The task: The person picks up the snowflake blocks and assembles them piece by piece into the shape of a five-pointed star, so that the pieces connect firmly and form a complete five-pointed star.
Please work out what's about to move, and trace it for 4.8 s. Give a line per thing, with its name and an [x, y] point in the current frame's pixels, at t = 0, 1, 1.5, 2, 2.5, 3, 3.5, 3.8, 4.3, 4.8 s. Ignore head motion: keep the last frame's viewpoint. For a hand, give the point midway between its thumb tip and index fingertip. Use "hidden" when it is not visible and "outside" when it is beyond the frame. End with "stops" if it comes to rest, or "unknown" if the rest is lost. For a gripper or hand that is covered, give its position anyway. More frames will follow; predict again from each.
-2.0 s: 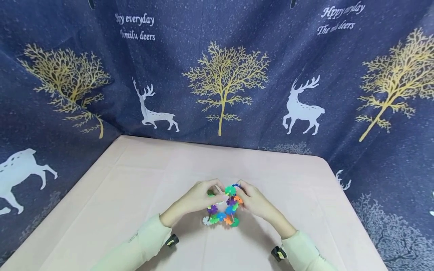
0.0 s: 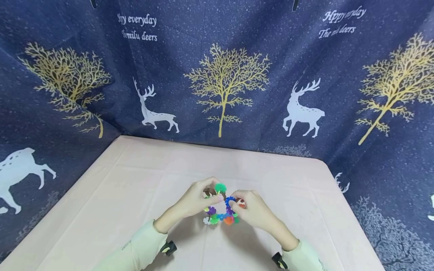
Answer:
multicolored snowflake block star: [221, 205] [222, 201] [223, 203] [222, 200] [223, 201] [223, 202] [224, 202] [224, 202] [224, 200] [225, 197]
left hand: [223, 195] [222, 190] [222, 193] [221, 190] [219, 191] [218, 194] [218, 194] [219, 195] [219, 192] [216, 183]
right hand: [229, 205] [228, 197] [229, 199] [227, 202] [230, 200] [229, 200] [229, 199] [229, 199] [230, 195] [233, 190]

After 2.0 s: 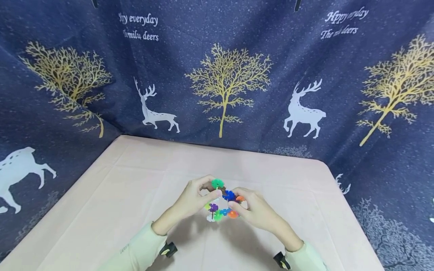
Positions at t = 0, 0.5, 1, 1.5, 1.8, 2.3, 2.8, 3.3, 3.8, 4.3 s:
left hand: [221, 191] [220, 192] [218, 195] [219, 195] [220, 196] [220, 193] [217, 184] [203, 187] [202, 181] unknown
right hand: [228, 203] [230, 201] [229, 201] [230, 200] [230, 200] [230, 196] [233, 190] [240, 185] [243, 192] unknown

